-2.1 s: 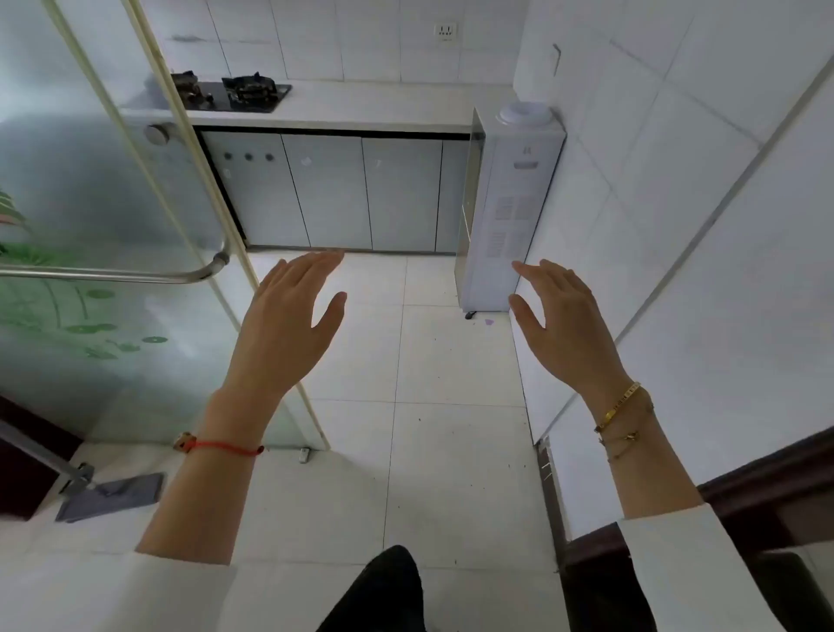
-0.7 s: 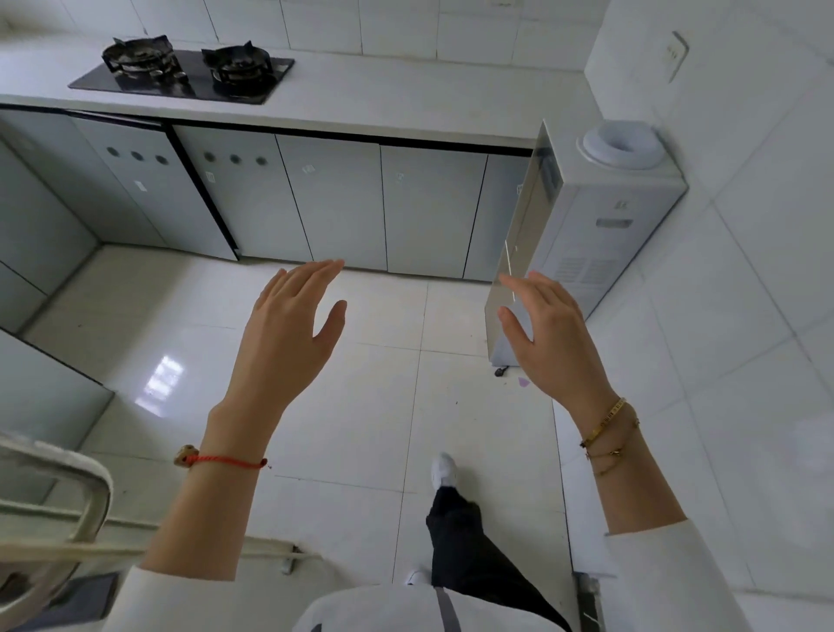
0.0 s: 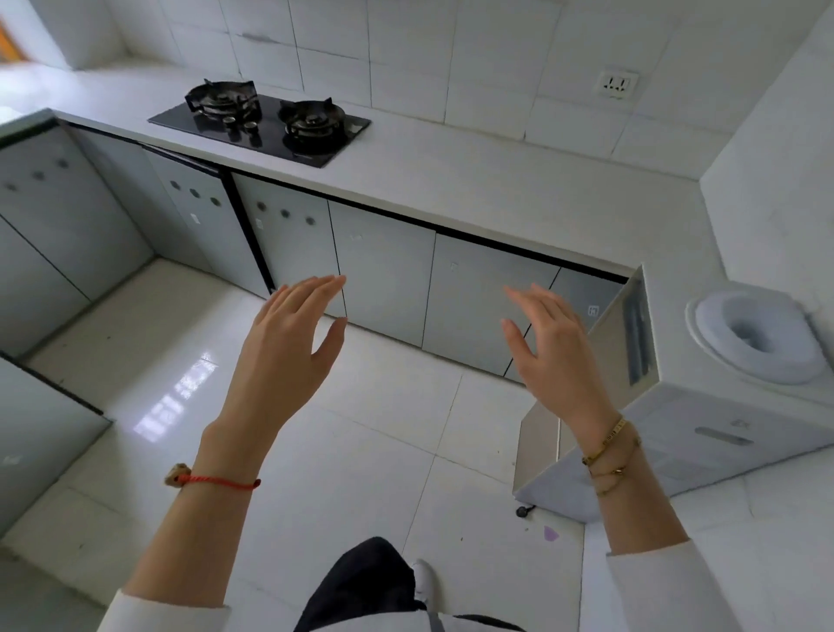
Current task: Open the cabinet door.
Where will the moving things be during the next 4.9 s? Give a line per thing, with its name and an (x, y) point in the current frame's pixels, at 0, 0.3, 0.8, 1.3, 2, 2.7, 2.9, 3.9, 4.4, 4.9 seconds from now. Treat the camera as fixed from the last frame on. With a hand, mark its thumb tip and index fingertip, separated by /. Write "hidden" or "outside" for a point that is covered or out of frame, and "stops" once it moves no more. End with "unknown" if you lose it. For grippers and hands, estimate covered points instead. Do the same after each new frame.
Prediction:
grey cabinet door with black trim: (384, 278) (384, 278) (384, 278) (384, 278) (384, 278) (384, 278) (384, 278) (384, 275) (378, 276) (365, 281)
left hand: (340, 323)/(338, 282) (332, 270)/(329, 239) (337, 183)/(336, 162) (350, 160)/(351, 145) (385, 168)/(384, 157) (403, 250)/(405, 241) (408, 252)/(410, 242) (423, 230)/(428, 226) (409, 249)/(412, 241) (396, 281)/(382, 263)
right hand: (508, 323)/(511, 293) (476, 263)/(477, 242) (440, 181)/(444, 169) (444, 166)/(446, 156) (455, 168)/(456, 159) (442, 242)/(444, 230) (439, 246)/(441, 234) (435, 240)/(438, 225) (425, 250)/(424, 237) (396, 269)/(394, 255)

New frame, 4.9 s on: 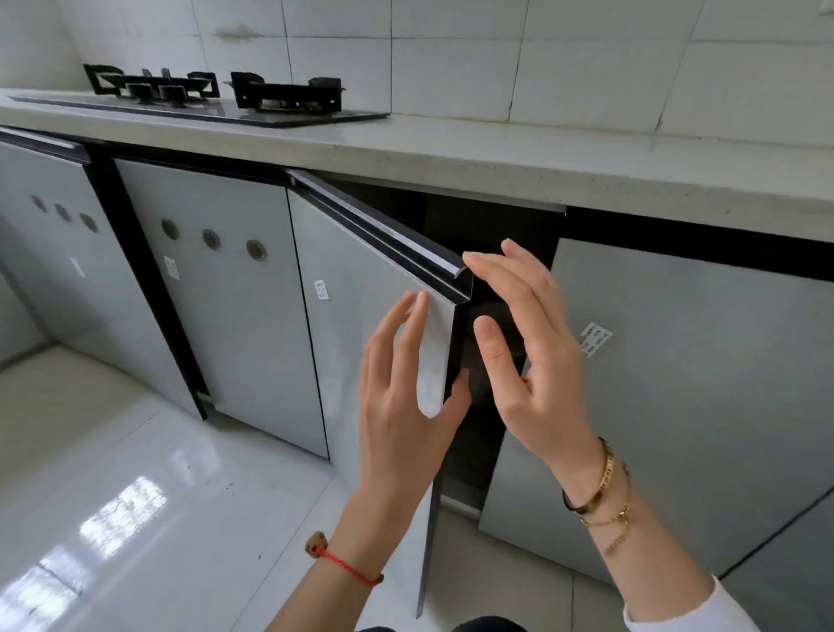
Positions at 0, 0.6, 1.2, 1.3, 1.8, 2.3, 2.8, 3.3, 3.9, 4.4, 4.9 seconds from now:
grey cabinet door with black trim: (365, 378) (295, 386) (244, 388) (241, 383) (229, 365) (214, 377) stops
grey cabinet door with black trim: (658, 410) (658, 410) (658, 410) (658, 410) (658, 410) (658, 410) (658, 410) (658, 410) (699, 405) (684, 441) (716, 523)
left hand: (464, 366)/(419, 301) (256, 404)/(204, 346) (23, 400)/outside outside outside outside (266, 310)/(249, 268) (523, 287)/(514, 249) (552, 287)/(551, 264) (566, 348)/(570, 306) (690, 516)/(690, 445)
right hand: (481, 312)/(473, 261) (262, 336)/(227, 279) outside outside outside (38, 319)/outside (335, 284)/(329, 231) (562, 250)/(584, 200) (566, 248)/(587, 197) (594, 302)/(617, 247) (727, 419)/(784, 348)

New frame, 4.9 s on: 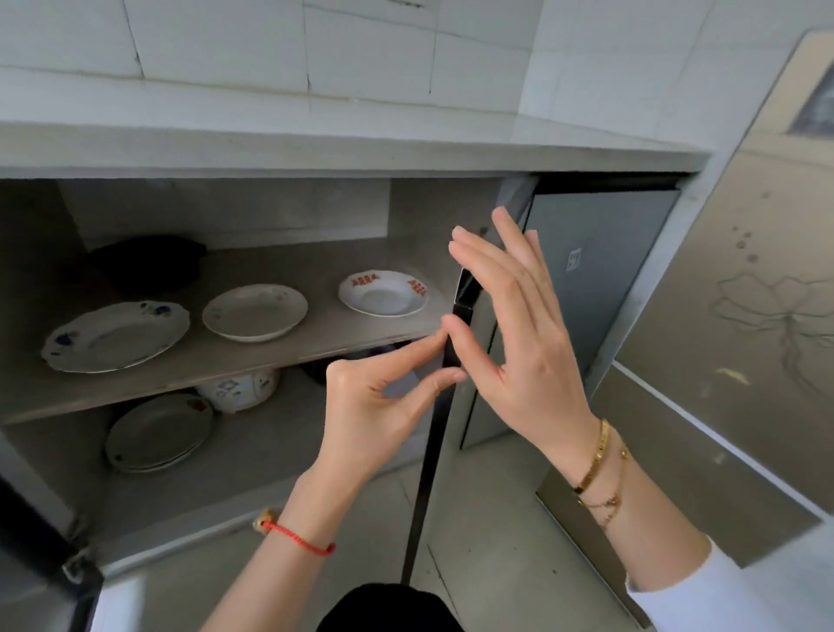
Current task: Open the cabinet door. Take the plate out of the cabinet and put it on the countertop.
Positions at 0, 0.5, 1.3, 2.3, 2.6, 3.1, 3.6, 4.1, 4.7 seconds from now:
grey cabinet door with black trim: (463, 371) (580, 395) (623, 363) (617, 389) (538, 441) stops
left hand: (456, 373)/(438, 329) (646, 427)/(635, 346) (783, 404)/(779, 327) (715, 379)/(720, 301) (574, 339)/(571, 273) (282, 331)/(258, 276) (79, 362)/(40, 326) (56, 368)/(22, 348) (58, 356)/(44, 354)
right hand: (452, 299)/(461, 240) (669, 343)/(695, 282) outside outside (693, 294)/(700, 243) (413, 302)/(409, 264) (253, 309)/(248, 283) (188, 316)/(192, 313) (171, 319)/(186, 322)

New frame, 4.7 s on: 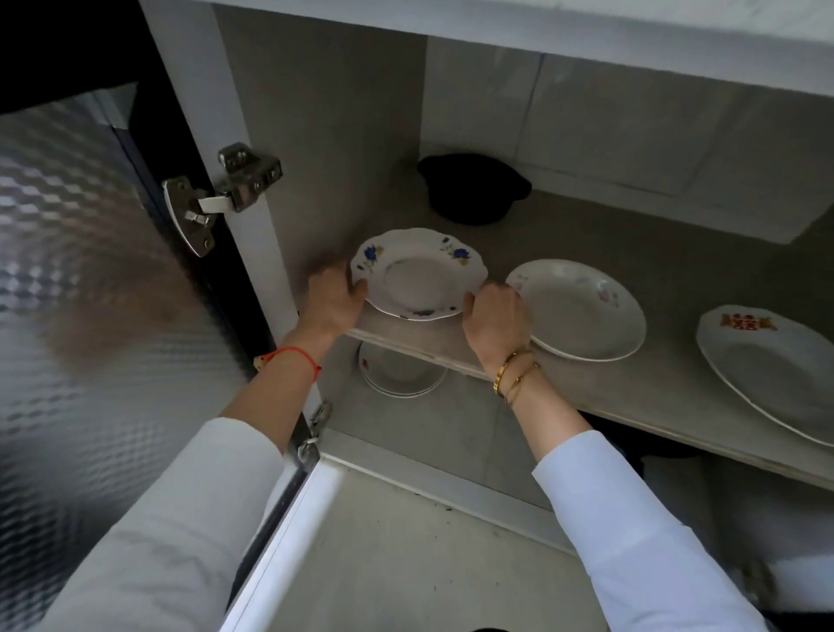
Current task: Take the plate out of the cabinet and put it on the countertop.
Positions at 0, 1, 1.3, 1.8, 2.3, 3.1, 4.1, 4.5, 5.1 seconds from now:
scalloped white plate with blue flowers: (418, 274) (410, 321) (409, 409) (405, 542) (386, 525) hidden hidden outside outside
left hand: (362, 280)/(354, 270) (339, 340)/(343, 302) (322, 437)/(321, 382) (306, 596)/(301, 531) (271, 609)/(245, 521) unknown
right hand: (472, 288)/(483, 293) (484, 350)/(486, 358) (495, 446)/(503, 429) (504, 585)/(518, 540) (502, 577)/(514, 517) unknown

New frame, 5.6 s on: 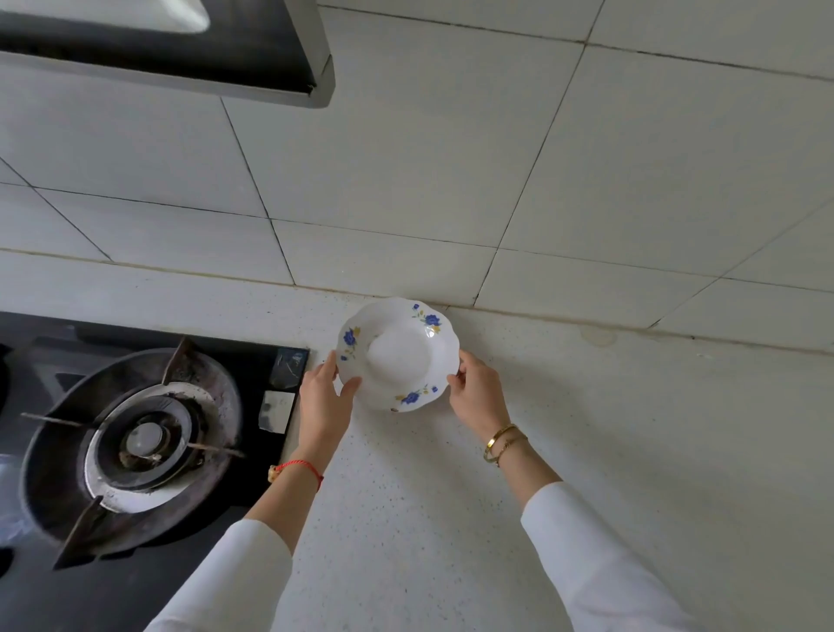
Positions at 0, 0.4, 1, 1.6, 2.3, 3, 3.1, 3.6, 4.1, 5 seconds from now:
round white plate with pink flowers: (507, 605) (507, 605) (507, 605) (507, 605) (507, 605) (507, 605) (507, 605) (507, 605) (507, 605) (496, 555)
left hand: (357, 378)/(345, 358) (359, 377)/(336, 348) (370, 408)/(355, 361) outside outside outside outside outside outside (458, 556)/(451, 553)
right hand: (454, 376)/(450, 365) (450, 376)/(453, 358) (501, 406)/(518, 367) outside outside outside outside outside outside (531, 568)/(534, 560)

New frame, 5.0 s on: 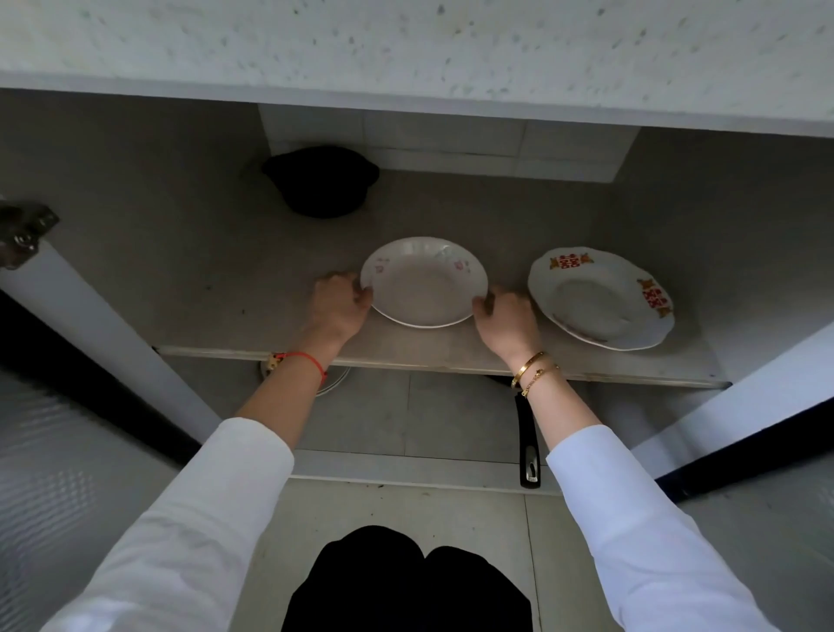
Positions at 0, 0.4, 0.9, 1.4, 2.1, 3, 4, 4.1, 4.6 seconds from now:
round white plate with pink flowers: (424, 281) (422, 302) (411, 370) (405, 395) hidden hidden outside outside outside
left hand: (367, 286)/(361, 295) (361, 315)/(364, 319) (338, 386)/(345, 367) (326, 418)/(328, 386) unknown
right hand: (478, 296)/(487, 304) (484, 322)/(479, 323) (482, 394)/(479, 374) (486, 425)/(485, 396) unknown

